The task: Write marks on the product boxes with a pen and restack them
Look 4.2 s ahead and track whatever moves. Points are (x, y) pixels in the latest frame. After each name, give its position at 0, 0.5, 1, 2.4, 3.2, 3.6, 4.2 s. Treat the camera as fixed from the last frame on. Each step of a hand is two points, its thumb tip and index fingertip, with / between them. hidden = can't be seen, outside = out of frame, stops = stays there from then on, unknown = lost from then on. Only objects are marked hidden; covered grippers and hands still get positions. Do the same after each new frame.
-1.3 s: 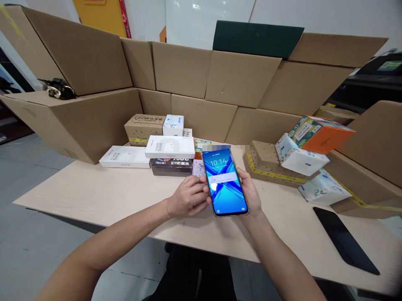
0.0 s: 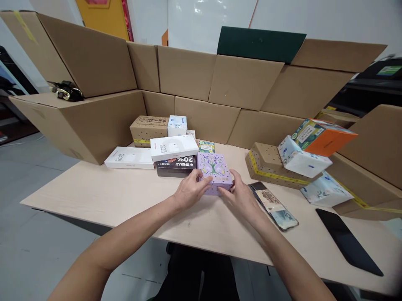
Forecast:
purple patterned box: (214, 172) (209, 158) (209, 152) stops
orange illustrated box: (323, 138) (323, 138) (323, 138) (213, 182) (213, 184) (211, 187) (217, 186)
left hand: (209, 185)/(211, 177) (202, 182)/(211, 177) (202, 186)/(210, 183) (204, 193)/(202, 162) (203, 194)/(206, 165) (203, 198)/(205, 164) (203, 200)/(215, 181)
right hand: (220, 187)/(226, 171) (215, 171)/(216, 157) (277, 141)/(306, 127) (219, 194)/(225, 165) (222, 195)/(222, 170) (226, 189)/(221, 173) (227, 185)/(226, 177)

